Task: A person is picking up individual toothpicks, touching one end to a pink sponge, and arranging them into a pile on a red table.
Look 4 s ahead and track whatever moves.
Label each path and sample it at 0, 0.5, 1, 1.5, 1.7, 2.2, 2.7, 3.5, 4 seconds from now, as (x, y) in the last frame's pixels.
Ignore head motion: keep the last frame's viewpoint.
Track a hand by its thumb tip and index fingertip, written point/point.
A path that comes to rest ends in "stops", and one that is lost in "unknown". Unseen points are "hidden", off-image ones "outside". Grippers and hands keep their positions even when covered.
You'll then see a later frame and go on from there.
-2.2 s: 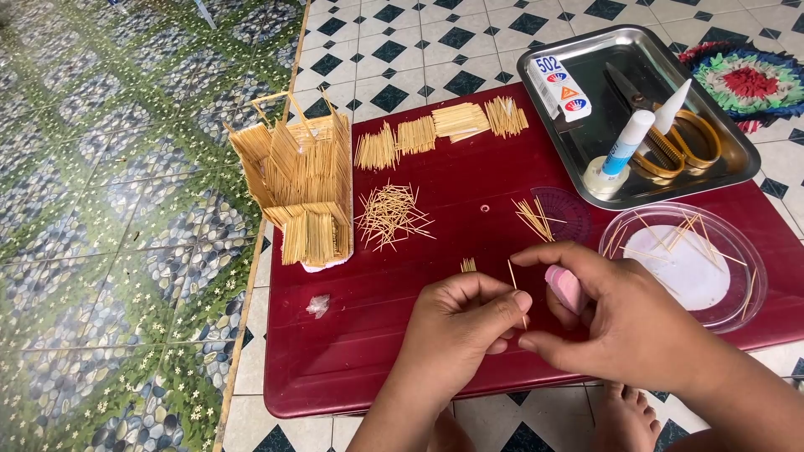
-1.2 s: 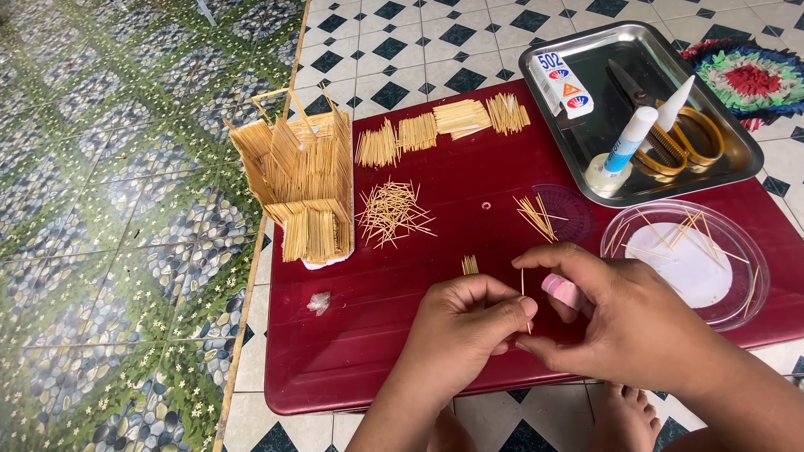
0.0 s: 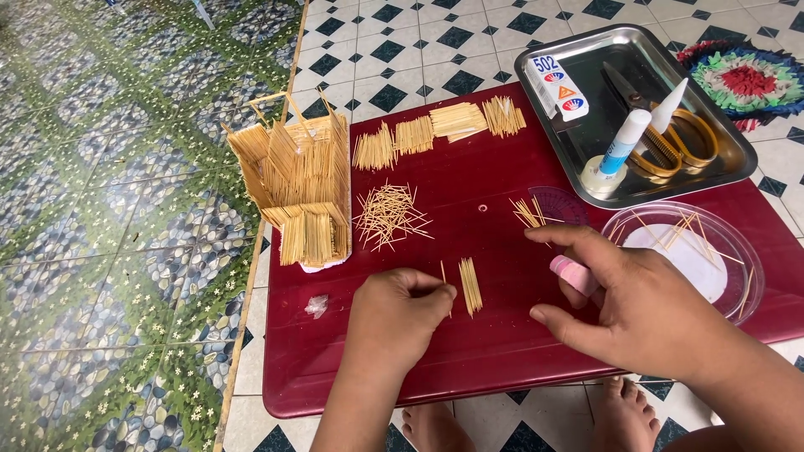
pink sponge file: (573, 274) (594, 259) (733, 203) (725, 220) (726, 217) (599, 243) (614, 232) (572, 297) (578, 224)
wooden toothpick: hidden hidden hidden hidden hidden (570, 287) (497, 288) (522, 304) hidden
left hand: (449, 291)/(452, 297) (454, 296)/(465, 295) (458, 299)/(470, 293) (462, 286)/(471, 281) (461, 284)/(469, 279) (538, 305)/(537, 297) (501, 285)/(505, 289) (527, 302)/(531, 309) (501, 283)/(504, 271)
right hand: (538, 319)/(530, 234) (564, 284)/(552, 226) (699, 211)/(719, 241) (699, 248)/(729, 264) (698, 237)/(728, 264) (573, 275)/(564, 283) (575, 251)/(559, 253) (529, 341)/(516, 275) (552, 252)/(548, 215)

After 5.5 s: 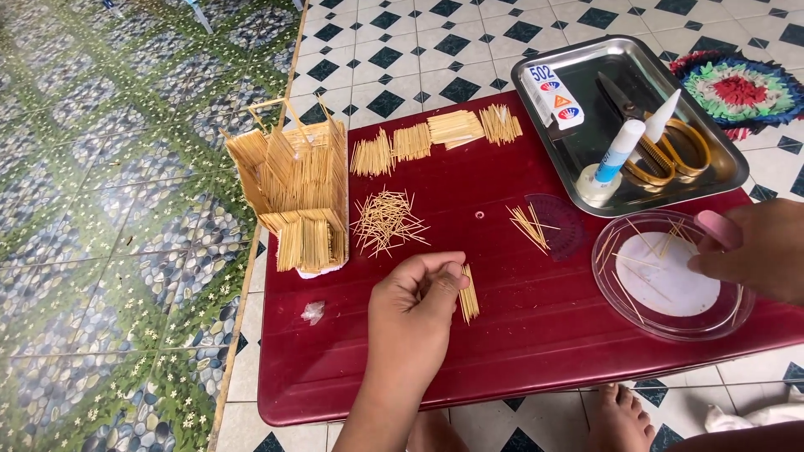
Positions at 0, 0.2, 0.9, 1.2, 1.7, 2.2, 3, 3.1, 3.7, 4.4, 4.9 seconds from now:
pink sponge file: (717, 229) (703, 232) (619, 244) (556, 283) (565, 304) (560, 303) (564, 297) (563, 296) (668, 247) (639, 261) (645, 259)
wooden toothpick: hidden hidden (582, 255) (526, 294) (518, 305) (521, 305) hidden hidden hidden hidden hidden
left hand: (459, 270)/(465, 255) (458, 269)/(466, 257) (480, 278)/(487, 268) (527, 301)/(528, 301) (520, 305)/(521, 310) (522, 307)/(524, 314) (399, 234)/(407, 234) (388, 232)/(398, 231) (439, 263)/(450, 250) (443, 266)/(455, 254) (447, 265)/(458, 255)
right hand: (688, 264)/(707, 268) (675, 264)/(696, 270) (599, 269)/(602, 294) (529, 306)/(551, 330) (522, 346)/(512, 277) (528, 341)/(517, 282) (527, 326)/(517, 267) (527, 325)/(518, 270) (642, 275)/(674, 283) (628, 278)/(663, 306) (638, 282)/(662, 297)

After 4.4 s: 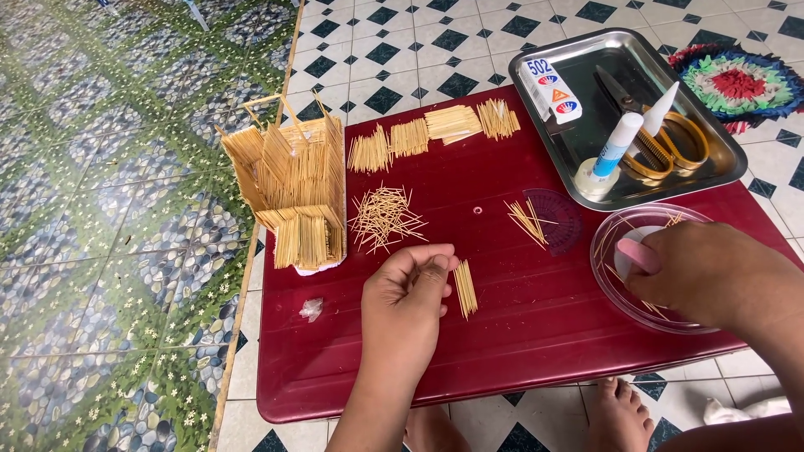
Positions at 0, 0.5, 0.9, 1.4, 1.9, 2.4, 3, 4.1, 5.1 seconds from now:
pink sponge file: (638, 255) (645, 253) (626, 257) (596, 248) (571, 253) (536, 256) (532, 269) (541, 264) (551, 259)
wooden toothpick: hidden hidden hidden (570, 285) (469, 293) (477, 280) (486, 277) (506, 289) (516, 297)
left hand: (442, 261)/(454, 249) (446, 261)/(457, 250) (446, 262)/(457, 251) (526, 300)/(524, 281) (501, 303)/(512, 291) (484, 278)/(488, 289) (484, 286)/(488, 288) (506, 305)/(511, 311) (509, 306)/(514, 316)
right hand: (627, 272)/(662, 300) (638, 276)/(662, 291) (625, 279)/(650, 291) (579, 287)/(575, 301) (543, 274)/(538, 281) (539, 260)/(511, 261) (536, 270)/(520, 302) (547, 269)/(526, 281) (553, 265)/(522, 265)

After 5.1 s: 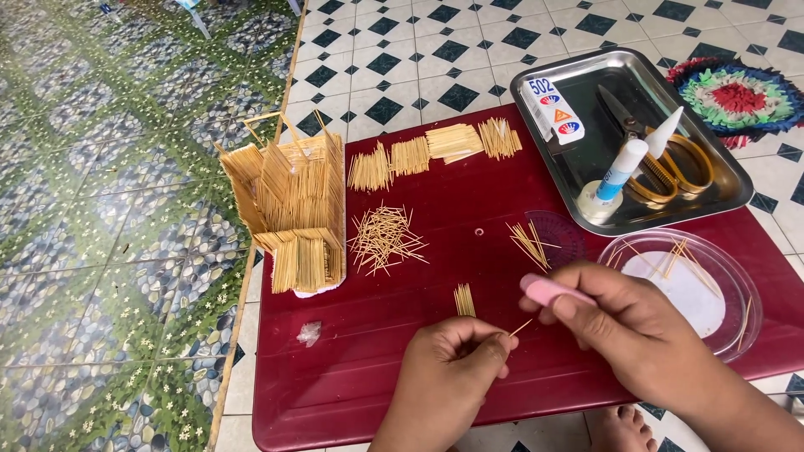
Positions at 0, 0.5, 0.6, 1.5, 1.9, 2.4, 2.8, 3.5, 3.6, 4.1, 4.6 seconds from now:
pink sponge file: (553, 293) (527, 327) (527, 329) (533, 311) (522, 326) (561, 318) (553, 339) stops
left hand: (510, 340)/(516, 350) (519, 341)/(524, 345) (529, 345)/(531, 350) (510, 348)/(520, 345) (513, 347)/(524, 349) (507, 336)/(518, 338) (513, 337)/(523, 337) (519, 343)/(528, 343) stops
right hand: (556, 300)/(523, 297) (535, 329)/(514, 346) (534, 330)/(512, 350) (534, 318)/(525, 342) (524, 326)/(533, 360) (529, 363)/(520, 281) (518, 387)/(510, 290) (516, 386)/(509, 295) (517, 388)/(508, 301) stops

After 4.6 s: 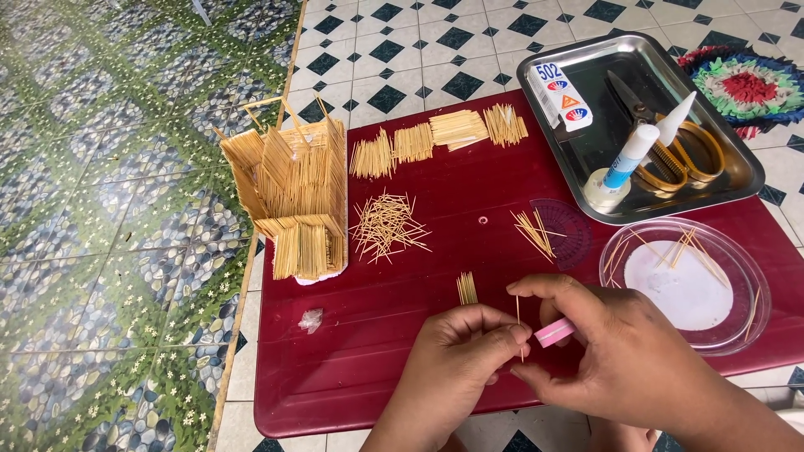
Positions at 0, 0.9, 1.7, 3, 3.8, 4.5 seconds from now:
pink sponge file: (554, 333) (552, 332) (553, 334) (570, 317) (561, 323) (555, 323)
wooden toothpick: (520, 328) (519, 327) (517, 327) (484, 300) (468, 296) (474, 296)
left hand: (526, 329)/(530, 337) (527, 329)/(533, 333) (531, 333)/(527, 335) (493, 303)/(489, 302) (472, 297)/(479, 293) (482, 300)/(483, 292)
right hand: (523, 374)/(514, 291) (522, 374)/(512, 292) (521, 373)/(512, 292) (537, 352)/(535, 265) (529, 352)/(525, 274) (523, 350)/(519, 278)

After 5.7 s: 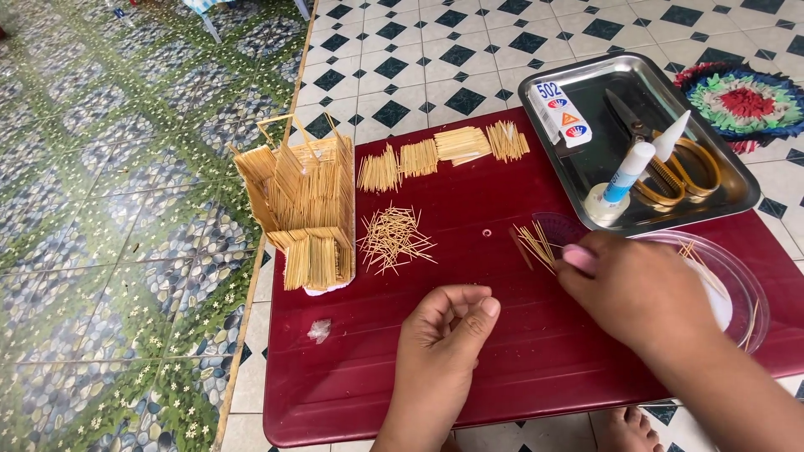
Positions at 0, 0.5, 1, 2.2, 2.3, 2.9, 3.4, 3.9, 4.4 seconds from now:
pink sponge file: (579, 257) (579, 286) (518, 297) (535, 290) (551, 278) (644, 295) (584, 296) (561, 302) (531, 333)
wooden toothpick: (521, 251) (479, 263) (479, 263) (530, 243) hidden hidden hidden hidden hidden
wooden toothpick: hidden hidden hidden hidden hidden hidden (550, 313) (500, 316) (526, 330)
left hand: (492, 304)/(493, 295) (473, 295)/(477, 287) (470, 294)/(475, 284) (471, 297)/(478, 290) (470, 296)/(477, 289) (472, 296)/(481, 289) (519, 323)/(521, 310) (508, 319)/(508, 307) (534, 348)/(532, 345)
right hand: (564, 259)/(582, 269) (568, 289)/(555, 267) (508, 294)/(497, 248) (528, 290)/(529, 251) (545, 281)/(541, 259) (641, 307)/(665, 332) (559, 324)/(560, 340) (548, 286)/(552, 321) (531, 336)/(540, 361)

